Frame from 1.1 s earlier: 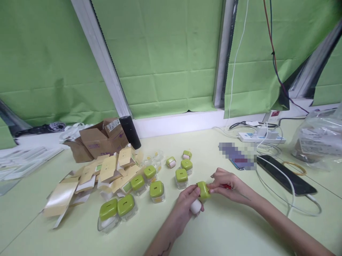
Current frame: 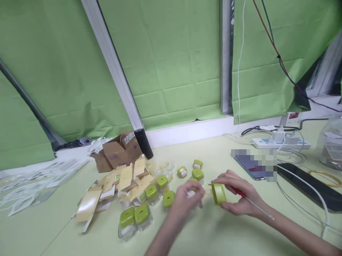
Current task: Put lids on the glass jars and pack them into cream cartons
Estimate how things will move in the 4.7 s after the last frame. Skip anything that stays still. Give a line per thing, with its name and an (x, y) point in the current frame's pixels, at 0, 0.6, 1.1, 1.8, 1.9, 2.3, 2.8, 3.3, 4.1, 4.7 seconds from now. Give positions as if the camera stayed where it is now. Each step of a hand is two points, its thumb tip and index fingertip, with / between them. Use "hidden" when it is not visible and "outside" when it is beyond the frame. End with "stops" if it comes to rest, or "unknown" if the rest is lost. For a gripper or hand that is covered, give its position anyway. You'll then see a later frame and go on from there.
green jar lid: (219, 193) (212, 172) (162, 161) (158, 169) stops
green jar lid: (198, 163) (198, 163) (198, 163) (198, 163) (197, 163) (220, 189) (220, 196) (220, 202) (221, 206) (229, 183)
white egg-shaped insert: (197, 166) (197, 166) (196, 166) (196, 166) (196, 165) (216, 195) (215, 204) (216, 212) (214, 216) (208, 198)
red-handled screwdriver: (248, 199) (232, 171) hidden hidden hidden hidden hidden (244, 217) hidden hidden
left hand: (206, 190)/(203, 193) (164, 162)/(162, 159) (149, 153)/(148, 148) (158, 175)/(157, 168) (175, 177)/(176, 172) (213, 187)/(221, 195) (225, 203)/(219, 195) (229, 213)/(222, 195) (227, 221)/(210, 188) (211, 201)/(209, 194)
right hand: (220, 206)/(212, 183) (212, 178)/(207, 166) (157, 166)/(161, 160) (200, 167)/(190, 158) (204, 170)/(197, 161) (222, 195)/(214, 182) (231, 214)/(214, 196) (231, 223)/(211, 202) (231, 226)/(214, 201) (225, 192)/(226, 181)

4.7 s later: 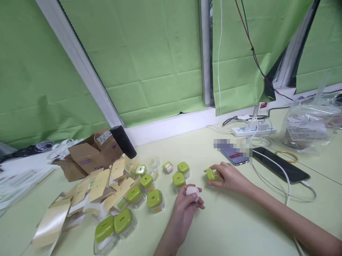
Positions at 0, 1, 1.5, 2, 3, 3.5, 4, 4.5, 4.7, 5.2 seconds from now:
green jar lid: (212, 175) (204, 203) (201, 192) (200, 197) (218, 182) (180, 149) (150, 159) stops
white egg-shaped insert: (192, 193) (200, 220) (198, 212) (200, 216) hidden hidden hidden hidden hidden hidden
green jar lid: (167, 166) (167, 166) (167, 166) (167, 166) (167, 166) (167, 166) (167, 166) (165, 163) (172, 164) (196, 182)
red-handled screwdriver: hidden (228, 200) (226, 191) (226, 194) (239, 187) hidden hidden hidden hidden (217, 197)
left hand: (196, 195)/(193, 188) (196, 190)/(208, 204) (194, 190)/(197, 192) (202, 196)/(207, 193) (156, 155)/(153, 152) (156, 156)/(155, 152) (138, 155)/(136, 144) (154, 164)/(144, 158) (167, 172)/(166, 166) (194, 180)/(190, 179)
right hand: (209, 183)/(209, 172) (208, 195)/(212, 201) (206, 189)/(206, 189) (205, 193)/(205, 199) (221, 191)/(210, 181) (176, 153)/(180, 149) (150, 168)/(146, 155) (162, 172)/(169, 164) (172, 170)/(174, 171) (202, 194)/(193, 178)

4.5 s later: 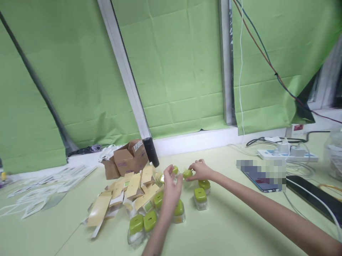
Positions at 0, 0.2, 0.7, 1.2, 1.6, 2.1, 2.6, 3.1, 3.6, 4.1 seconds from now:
green jar lid: (188, 174) (197, 176) (220, 197) (224, 212) (226, 218) (227, 221) (223, 208) (223, 204) (222, 211) (222, 210)
white egg-shaped insert: hidden hidden hidden (223, 222) (224, 229) (226, 232) (221, 227) (219, 223) (221, 232) (221, 233)
red-handled screwdriver: hidden hidden (242, 215) (250, 234) (250, 230) (249, 225) (247, 214) (251, 205) (249, 212) (247, 206)
left hand: (182, 172)/(173, 166) (194, 181)/(191, 176) (218, 193)/(213, 194) (233, 223)/(218, 198) (234, 230)/(220, 204) (236, 244)/(226, 211) (223, 208)/(225, 210) (216, 201)/(220, 206) (223, 208)/(228, 210) (224, 210)/(225, 209)
right hand: (186, 182)/(191, 176) (197, 180)/(198, 183) (226, 210)/(216, 192) (243, 228)/(221, 211) (242, 238)/(226, 222) (240, 240)/(225, 217) (234, 221)/(226, 207) (229, 201)/(227, 202) (226, 204)/(225, 207) (230, 223)/(219, 196)

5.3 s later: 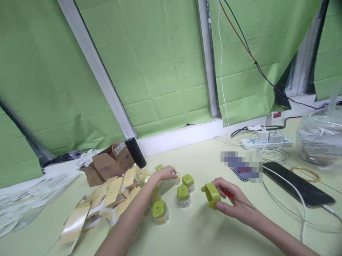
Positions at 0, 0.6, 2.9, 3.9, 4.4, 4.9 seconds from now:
green jar lid: (212, 195) (183, 165) (197, 167) stops
red-handled screwdriver: (235, 199) hidden hidden hidden (295, 173) (295, 173)
glass jar with green lid: (133, 230) (133, 230) (133, 230) (171, 203) (177, 191) (164, 195)
glass jar with green lid: (160, 212) (160, 212) (160, 212) (182, 199) (188, 187) (182, 189)
glass jar with green lid: (144, 205) (144, 205) (144, 205) (152, 196) (150, 194) (150, 194)
glass jar with green lid: (155, 193) (155, 193) (155, 193) (167, 187) hidden hidden
glass jar with green lid: (188, 183) (188, 183) (188, 183) (189, 184) (199, 180) (199, 180)
left hand: (177, 177)/(177, 174) (169, 161)/(169, 154) (113, 255)/(102, 231) (180, 208)/(165, 195) (183, 193)/(169, 180) (152, 189)/(148, 185)
right hand: (213, 203)/(210, 195) (181, 171)/(184, 163) unknown

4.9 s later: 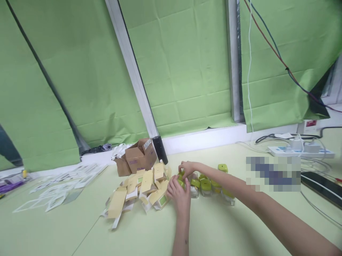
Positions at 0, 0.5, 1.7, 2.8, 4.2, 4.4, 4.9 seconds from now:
glass jar with green lid: (195, 186) (195, 186) (207, 184) hidden (209, 182) stops
green jar lid: (228, 193) (228, 193) (228, 193) (230, 195) hidden (235, 190) (233, 190)
clear glass jar: (230, 201) (230, 201) (230, 201) (226, 185) (214, 197) stops
left hand: (183, 180)/(178, 177) (186, 181)/(182, 177) (204, 186)/(204, 181) (223, 195)/(226, 180) (236, 200)/(238, 198) (238, 192)/(233, 187) (227, 189)/(232, 188)

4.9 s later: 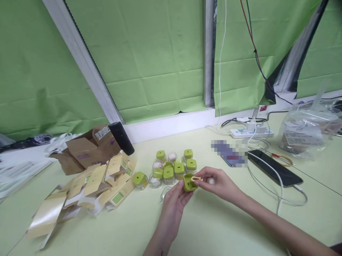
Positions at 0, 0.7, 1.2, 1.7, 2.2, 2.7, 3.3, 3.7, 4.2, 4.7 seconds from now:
green jar lid: (190, 182) (194, 187) (195, 189) (197, 190) (197, 189) (199, 190) (202, 202) (200, 179) (210, 169) (196, 183)
white egg-shaped insert: (211, 181) hidden hidden (211, 191) (209, 192) (214, 185) (217, 198) (207, 186) (191, 185) (188, 190)
left hand: (184, 182)/(190, 180) (189, 185)/(194, 185) (192, 189)/(198, 189) (193, 188)/(199, 190) (198, 192)/(197, 192) (198, 193)/(198, 195) (197, 200)/(193, 201) (191, 186)/(194, 177) (190, 189)/(185, 180) (181, 185)/(181, 188)
right hand: (196, 182)/(195, 180) (197, 187)/(198, 191) (200, 189)/(200, 193) (202, 189)/(202, 194) (201, 190)/(203, 197) (200, 189)/(199, 194) (203, 219)/(194, 193) (197, 186)/(200, 172) (200, 176)/(205, 159) (196, 193)/(192, 174)

